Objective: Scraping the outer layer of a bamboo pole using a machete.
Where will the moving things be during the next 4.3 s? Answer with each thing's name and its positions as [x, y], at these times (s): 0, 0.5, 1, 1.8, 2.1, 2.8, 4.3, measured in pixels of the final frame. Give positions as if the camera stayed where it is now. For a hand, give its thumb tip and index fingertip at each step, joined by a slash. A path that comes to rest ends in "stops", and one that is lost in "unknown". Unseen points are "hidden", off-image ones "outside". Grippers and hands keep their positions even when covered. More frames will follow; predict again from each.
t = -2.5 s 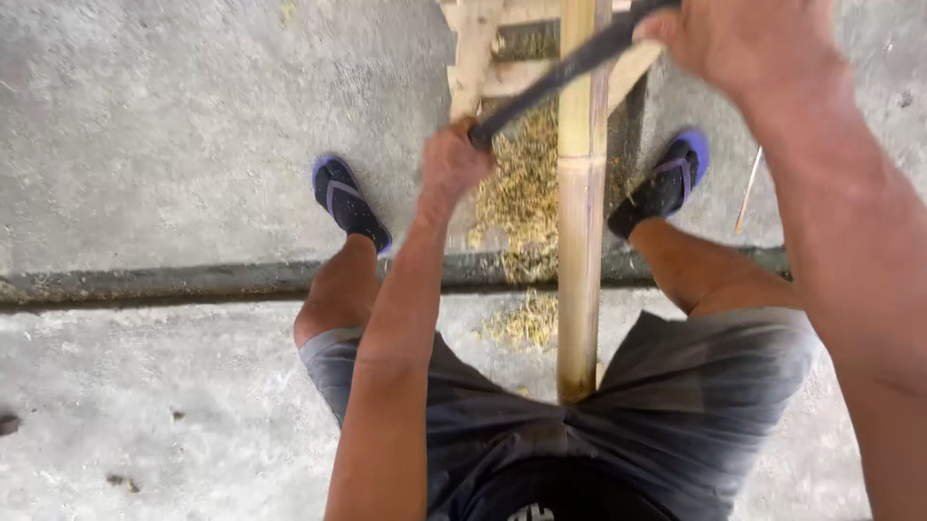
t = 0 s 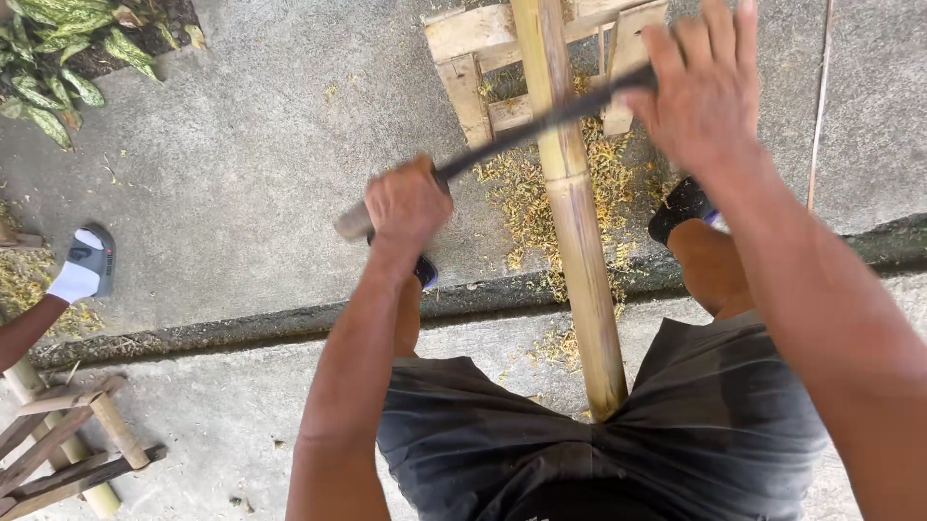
machete with wooden handle: [533, 127] [496, 46] [536, 162] [550, 180] [525, 142] [514, 156] [550, 136]
bamboo pole: [569, 195] [569, 195] [569, 195] [569, 195] [569, 195] [572, 215] [562, 218]
left hand: [435, 178]/[427, 187] [413, 105]/[405, 99] [437, 210]/[429, 210] [454, 226]/[447, 223] [452, 206]/[438, 208] [424, 206]/[410, 210] [449, 191]/[441, 191]
right hand: [618, 104]/[653, 29] outside/[644, 3] [617, 146]/[652, 72] [628, 164]/[659, 109] [626, 199]/[708, 136] [561, 293]/[591, 254] [554, 300]/[598, 263]

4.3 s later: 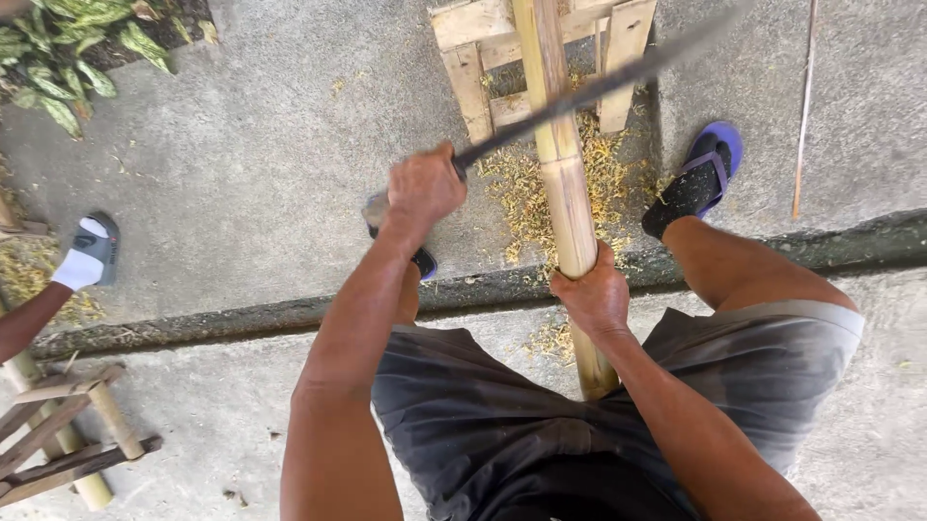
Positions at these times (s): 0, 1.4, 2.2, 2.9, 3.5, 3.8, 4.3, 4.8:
machete with wooden handle: [553, 110] [562, 156] [568, 152] [561, 143] [571, 154] [563, 147] [581, 179] [467, 89]
bamboo pole: [565, 185] [571, 194] [569, 201] [571, 204] [572, 202] [571, 205] [575, 200] [574, 181]
left hand: [454, 164]/[446, 166] [478, 206]/[467, 207] [476, 198]/[463, 198] [476, 203]/[469, 200] [479, 202]/[469, 200] [478, 198]/[468, 195] [490, 222]/[478, 221] [467, 221]/[459, 212]
right hand: [558, 273]/[601, 237] [565, 272]/[598, 239] [560, 276]/[597, 243] [560, 276]/[600, 245] [562, 274]/[602, 242] [561, 273]/[602, 242] [565, 270]/[603, 238] [563, 227]/[615, 174]

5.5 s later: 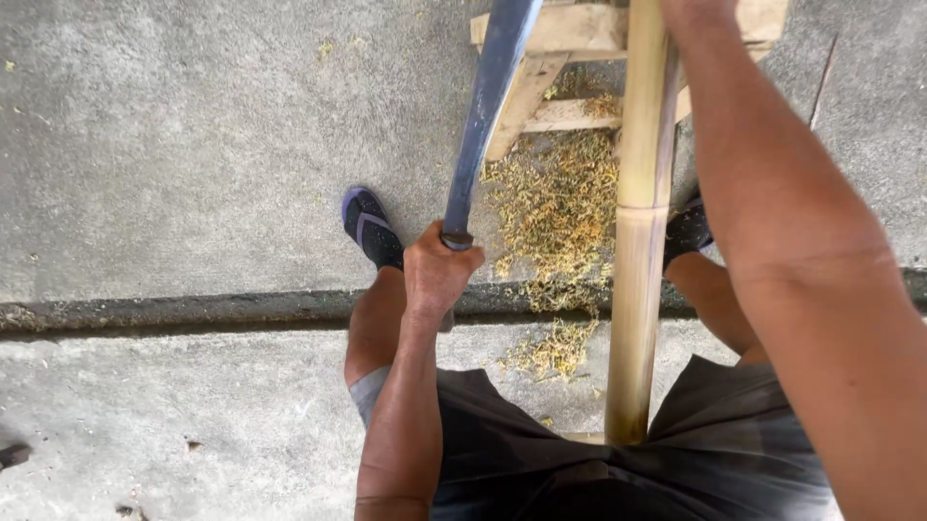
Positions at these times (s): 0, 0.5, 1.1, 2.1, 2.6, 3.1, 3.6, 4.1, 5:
machete with wooden handle: [481, 123] [523, 139] [529, 142] [537, 131] [531, 128] [535, 119] [511, 103] [522, 114] [597, 172]
bamboo pole: [640, 214] [651, 242] [644, 248] [640, 251] [640, 247] [629, 222] [628, 226] [626, 231] [628, 248]
left hand: [472, 251]/[462, 240] [492, 266]/[476, 251] [505, 263]/[491, 247] [517, 246]/[502, 233] [514, 247]/[498, 232] [524, 250]/[509, 238] [525, 243]/[507, 240] [523, 242]/[505, 237] [545, 263]/[527, 226]
right hand: outside/[654, 3] [606, 332]/[680, 296] [603, 343]/[673, 311] [625, 379]/[603, 327] [628, 373]/[603, 316] [611, 369]/[595, 328] [593, 293]/[632, 281] [601, 291]/[616, 248] [593, 297]/[668, 262]

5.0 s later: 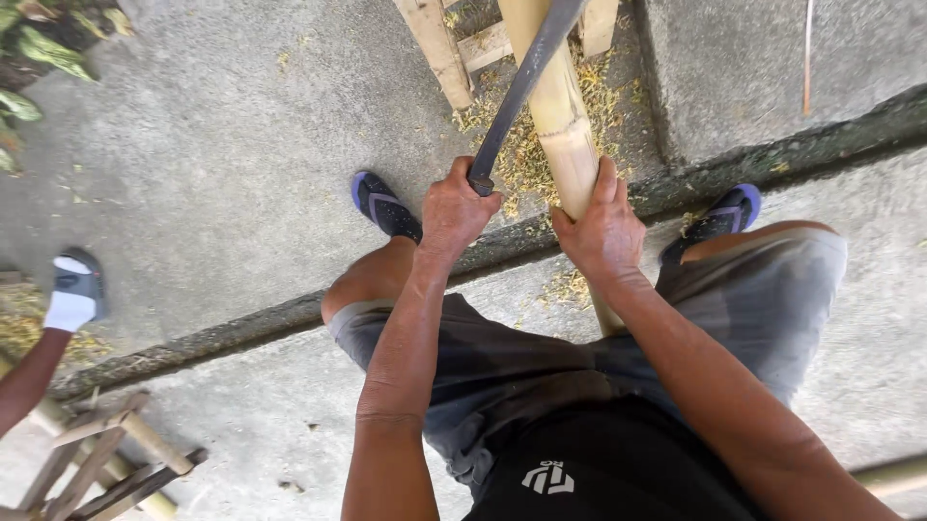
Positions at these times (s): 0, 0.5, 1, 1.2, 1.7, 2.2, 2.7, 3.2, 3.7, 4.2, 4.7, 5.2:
machete with wooden handle: [519, 93] [532, 124] [527, 121] [532, 127] [526, 102] [501, 65] [496, 66] [524, 118] [515, 111] [541, 106] [538, 106] [519, 115]
bamboo pole: [572, 156] [574, 162] [579, 164] [576, 165] [550, 138] [546, 133] [549, 140] [554, 150] [553, 147] [556, 139] [550, 144] [548, 152]
left hand: [499, 195]/[474, 166] [464, 215]/[451, 197] [465, 209]/[451, 195] [465, 221]/[452, 199] [447, 215]/[437, 190] [465, 167]/[428, 156] [450, 164]/[423, 151] [467, 204]/[444, 186] [466, 196]/[443, 177] [472, 205]/[450, 191] [479, 207]/[462, 193] [481, 208]/[470, 198]
right hand: [553, 214]/[615, 158] [573, 242]/[614, 197] [575, 238]/[612, 197] [573, 236]/[609, 193] [553, 226]/[589, 186] [551, 233]/[595, 192] [552, 238]/[595, 196] [553, 229]/[595, 186] [554, 222]/[590, 184] [556, 230]/[587, 189] [545, 230]/[583, 198] [545, 230]/[575, 196]

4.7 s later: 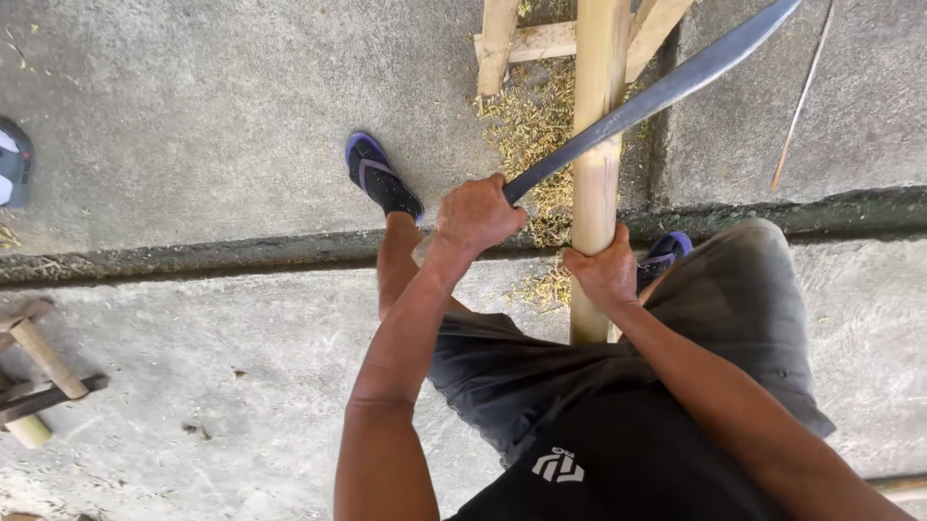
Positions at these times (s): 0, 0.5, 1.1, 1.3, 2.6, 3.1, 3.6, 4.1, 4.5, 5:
machete with wooden handle: [597, 133] [579, 137] [549, 87] [574, 132] [554, 120] [579, 131] [577, 127] [587, 156] [569, 151] [572, 151]
bamboo pole: [595, 171] [588, 183] [571, 181] [576, 177] [572, 186] [573, 177] stops
left hand: [518, 214]/[500, 197] [519, 216]/[505, 204] [481, 156]/[463, 139] [487, 186]/[472, 170] [507, 198]/[485, 187] [496, 205]/[484, 183] [490, 198]/[473, 188] [466, 194]/[461, 192] [455, 179]/[452, 184] [459, 182]/[459, 182]
right hand: [568, 250]/[606, 228] [569, 250]/[601, 225] [544, 254]/[567, 228] [546, 256]/[570, 226] [543, 256]/[569, 228] [569, 238]/[603, 220] [696, 113]/[740, 51] [750, 111]/[728, 116] [724, 80]/[701, 97] [720, 80]/[699, 97]

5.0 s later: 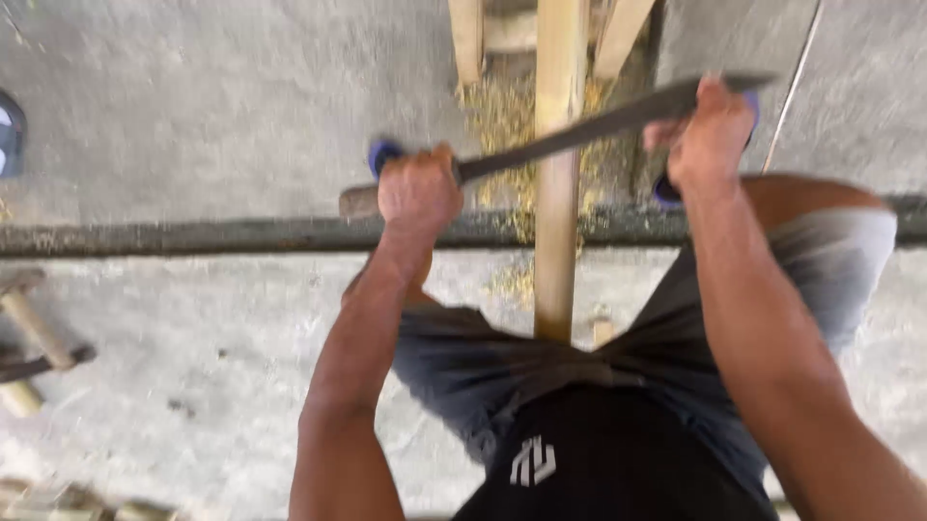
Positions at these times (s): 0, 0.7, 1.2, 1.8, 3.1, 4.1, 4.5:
machete with wooden handle: [559, 142] [563, 139] [568, 134] [569, 124] [540, 91] [556, 120] [540, 96]
left hand: [444, 168]/[443, 168] [458, 165]/[446, 170] [460, 159]/[456, 162] [467, 193]/[467, 161] [424, 122]/[422, 122] [461, 158]/[447, 159] [444, 130]/[433, 139]
right hand: [712, 77]/[690, 94] [721, 71]/[696, 87] [725, 64]/[693, 82] [669, 102]/[696, 40] [649, 98]/[687, 71] [646, 113]/[700, 81] [660, 89]/[695, 69]

